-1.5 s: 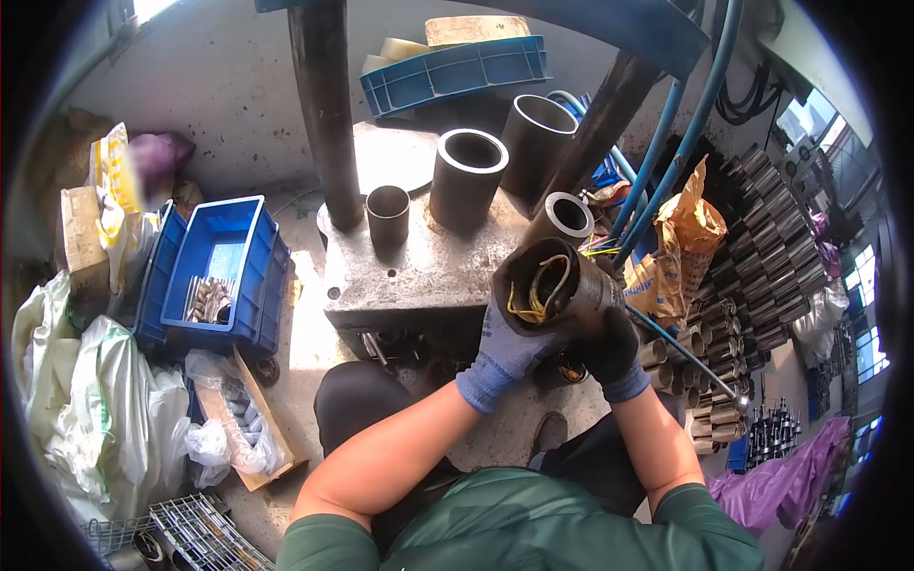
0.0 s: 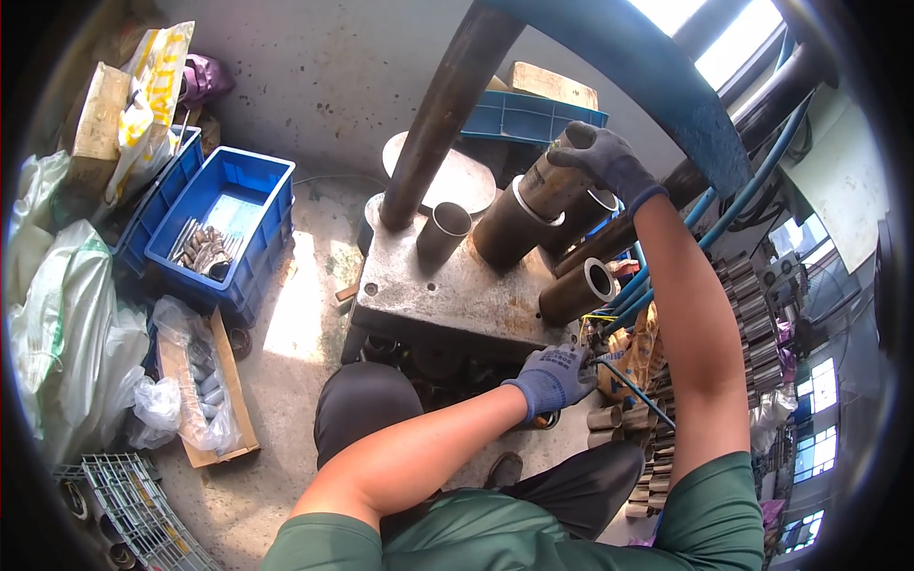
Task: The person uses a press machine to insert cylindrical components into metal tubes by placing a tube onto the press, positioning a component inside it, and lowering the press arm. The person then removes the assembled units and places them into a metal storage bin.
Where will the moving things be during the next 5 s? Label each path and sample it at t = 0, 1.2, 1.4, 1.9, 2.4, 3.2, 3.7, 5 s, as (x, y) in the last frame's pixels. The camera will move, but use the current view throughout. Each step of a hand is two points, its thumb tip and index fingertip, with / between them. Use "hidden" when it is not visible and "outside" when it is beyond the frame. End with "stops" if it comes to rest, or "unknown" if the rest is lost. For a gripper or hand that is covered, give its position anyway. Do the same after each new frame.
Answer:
narrow thick-walled steel sleeve: (577, 291) (577, 291) (577, 291) (579, 282) (570, 312) (570, 98) (557, 119) (593, 90)
blue press lever with ball knob: (637, 391) (637, 391) (662, 374) (649, 356) hidden hidden hidden (638, 371)
left hand: (597, 381)/(581, 359) (553, 394)/(553, 350) (542, 373)/(540, 311) (576, 302)/(561, 244) (550, 296)/(542, 259) (579, 73)/(558, 53) (558, 129)/(526, 84) (597, 104)/(556, 61)
right hand: (551, 156)/(571, 128) (698, 448)/(717, 434) (734, 378)/(744, 370) (743, 343)/(730, 340) (750, 340)/(754, 328) (758, 345)/(756, 338) (751, 342)/(758, 333) (717, 371)/(717, 368)

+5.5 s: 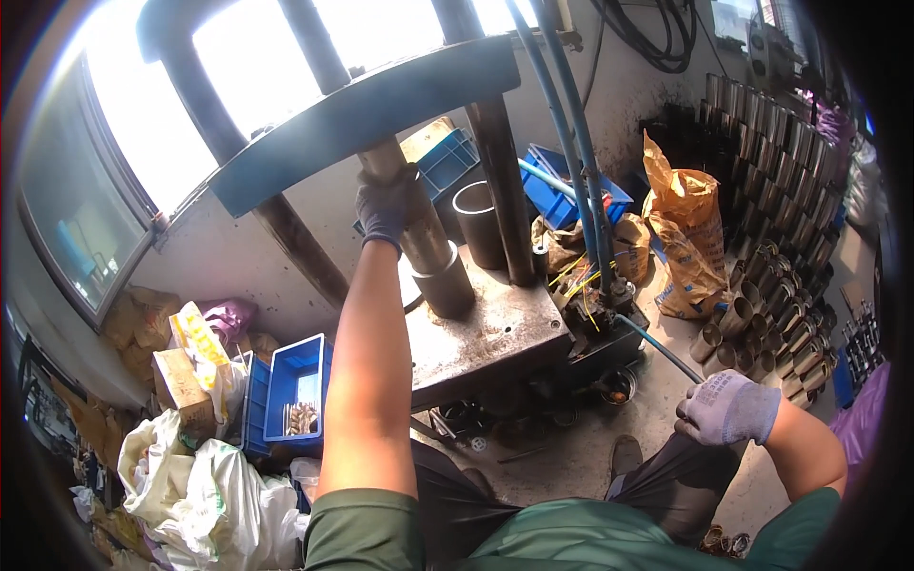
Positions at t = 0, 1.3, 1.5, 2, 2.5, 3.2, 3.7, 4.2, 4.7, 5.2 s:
steel motor housing tube with label: (423, 237) (423, 237) (423, 237) (423, 237) (423, 237) (423, 237) (423, 237) (423, 237) (420, 233) (408, 220)
narrow thick-walled steel sleeve: (386, 167) (395, 174) (394, 177) (397, 187) (401, 196) (407, 193) hidden hidden hidden hidden
blue press lever with ball knob: (661, 348) (660, 362) (659, 363) (661, 363) (661, 363) (642, 274) (642, 267) (643, 271) (649, 278) (663, 310)
left hand: (414, 166)/(375, 172) (423, 172)/(379, 176) (422, 176)/(380, 178) (426, 183)/(382, 186) (428, 194)/(384, 193) (433, 198)/(390, 182) (441, 207)/(432, 165) (404, 338)/(407, 308) (437, 242)/(386, 212) (423, 207)/(361, 184)
right hand: (681, 425)/(694, 416) (672, 448)/(690, 436) (676, 441)/(690, 435) (675, 447)/(695, 440) (670, 450)/(692, 441) (624, 192)/(637, 170) (619, 183)/(638, 172) (631, 186)/(646, 175) (645, 207)/(661, 200) (688, 293)/(700, 277)

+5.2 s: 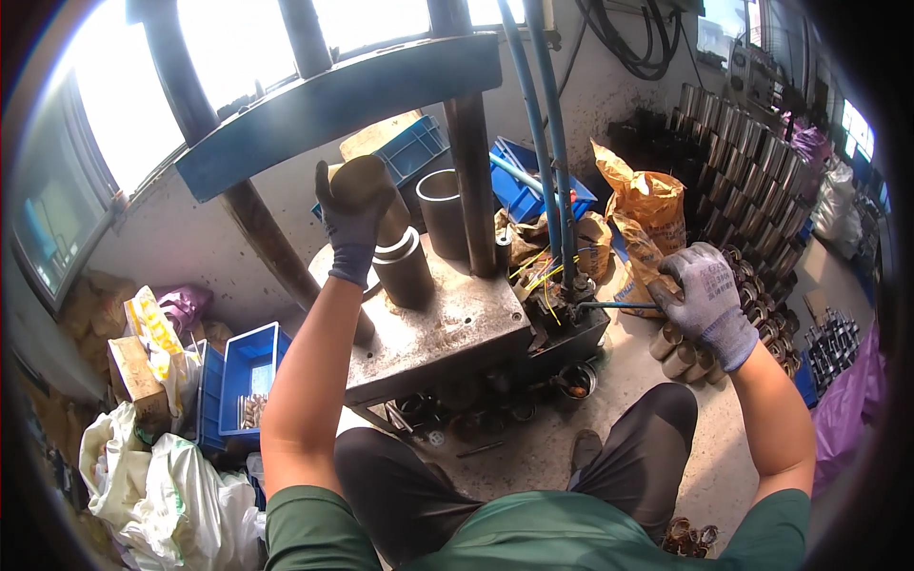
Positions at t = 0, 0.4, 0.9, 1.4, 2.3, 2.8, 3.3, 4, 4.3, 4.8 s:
steel motor housing tube with label: (371, 200) (410, 331) (419, 327) (471, 320) (453, 332) (480, 323) (491, 335) (700, 407) (658, 468) (659, 421)
blue press lever with ball knob: (628, 304) (639, 333) stops
left hand: (385, 190)/(323, 162) (370, 319)/(404, 294) (379, 326)/(421, 304) (432, 335)/(437, 324) (437, 334)/(464, 328) (469, 351)/(457, 325) (441, 337)/(478, 333) (398, 317)/(401, 312) (400, 319)/(390, 306) (405, 321)/(394, 308)
right hand: (658, 287)/(670, 272) (560, 381)/(555, 342) (490, 352)/(466, 363) (519, 340)/(498, 333) (487, 387)/(499, 322) (523, 350)/(510, 322) (527, 375)/(537, 329) (691, 414)/(710, 395) (658, 460)/(676, 457) (665, 426)/(666, 427)

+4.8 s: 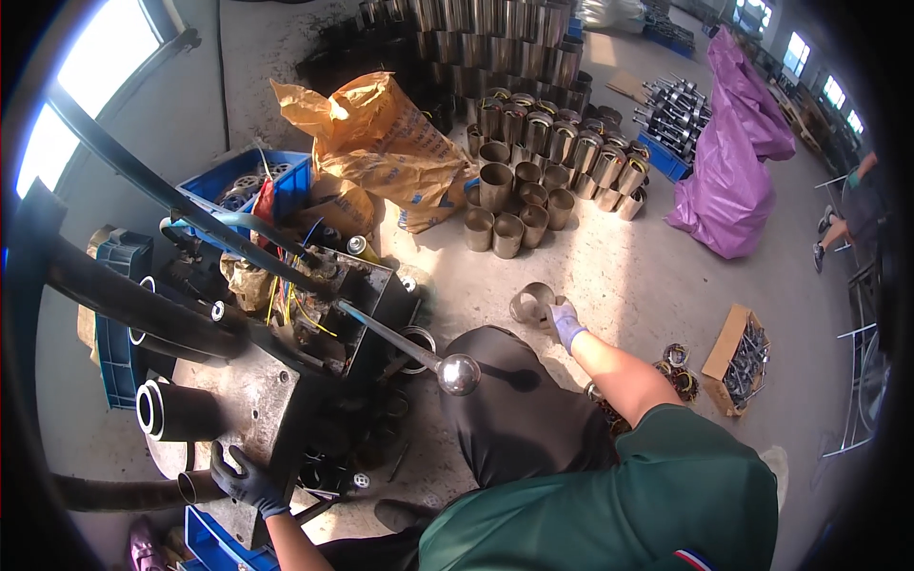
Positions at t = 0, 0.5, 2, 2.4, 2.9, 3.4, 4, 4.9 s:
steel motor housing tube with label: (534, 305) (515, 239) hidden hidden hidden hidden hidden hidden
narrow thick-walled steel sleeve: (149, 408) (149, 408) (150, 393) hidden hidden hidden (316, 346) (220, 371)
wide thick-walled steel sleeve: (183, 414) (183, 414) (189, 412) (205, 393) (244, 355) (245, 369) (237, 409) (179, 430)
copper-wound stator with wires: hidden hidden hidden (203, 433) (195, 430) (223, 491) (206, 531) (206, 531)
left hand: (229, 448)/(214, 444) (237, 443)/(222, 437) (185, 452)/(190, 444) (186, 439)/(187, 431) (207, 420)/(192, 420) (232, 489)/(232, 488) (248, 384)/(223, 366) (172, 445)/(157, 441)
right hand: (544, 304)/(546, 304) (510, 209)/(514, 213) (168, 433)/(142, 401) (188, 392)/(173, 334) (225, 336)/(234, 302) (243, 342)/(236, 322) (309, 314)/(306, 319) (240, 363)/(196, 358)

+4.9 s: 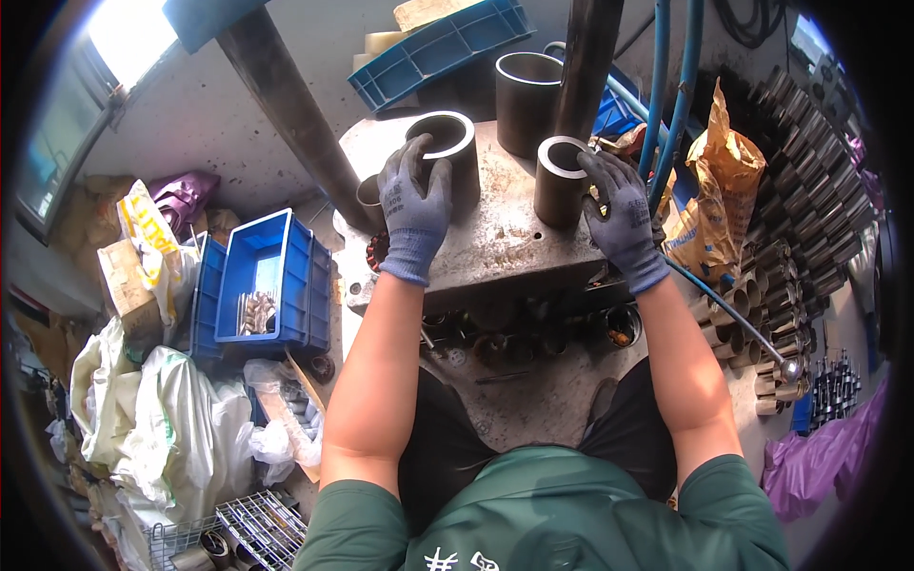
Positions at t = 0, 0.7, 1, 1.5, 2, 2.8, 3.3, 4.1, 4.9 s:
copper-wound stator with wires: (378, 253) (407, 259) (500, 271) (581, 309) (704, 341) (686, 524) (687, 521) (687, 521) hidden
left hand: (438, 162)/(423, 141) (406, 264)/(400, 226) (461, 259)/(476, 238) (540, 300)/(557, 288) (544, 337)/(549, 319) (533, 369)/(558, 334) (482, 363)/(484, 355) (474, 368)/(475, 356) (508, 363)/(506, 340)
right hand: (591, 199)/(581, 154) (587, 256)/(595, 251) (579, 337)/(579, 246) (585, 322)/(581, 286) (706, 343)/(713, 330) (674, 537)/(681, 541) (668, 492)/(668, 501) (639, 486)/(649, 487) (707, 330)/(707, 326)

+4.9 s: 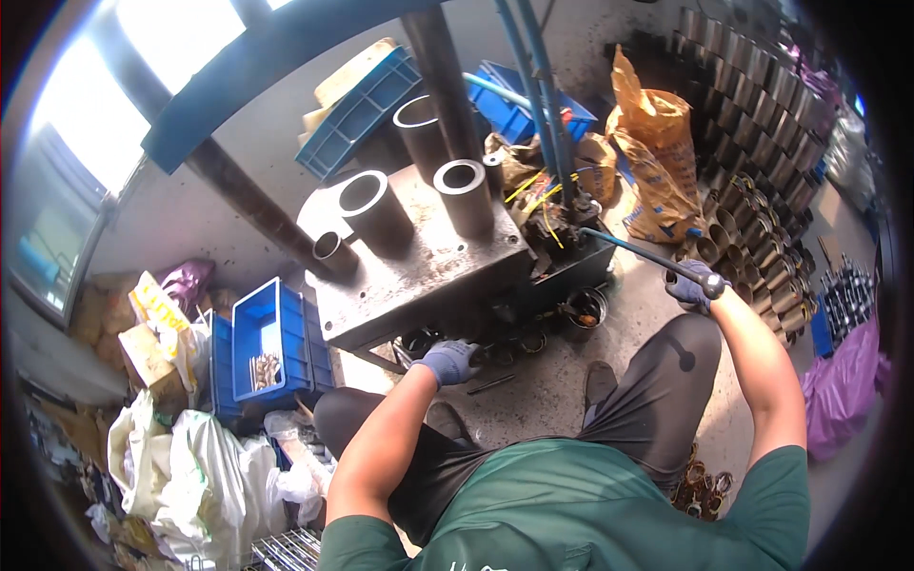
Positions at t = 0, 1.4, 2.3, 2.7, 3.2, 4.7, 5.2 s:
steel motor housing tube with wires: hidden hidden hidden (193, 521) (477, 244) (492, 277) (386, 207)
left hand: (480, 370)/(476, 351) outside outside (190, 521)/(192, 525) (409, 238)/(421, 243) (435, 282)/(476, 268) (406, 251)/(438, 243)
right hand: (670, 286)/(670, 283) (518, 306)/(510, 291) (533, 306)/(513, 299) (472, 355)/(420, 340) (512, 289)/(511, 233) (505, 302)/(519, 222) (418, 229)/(406, 158)

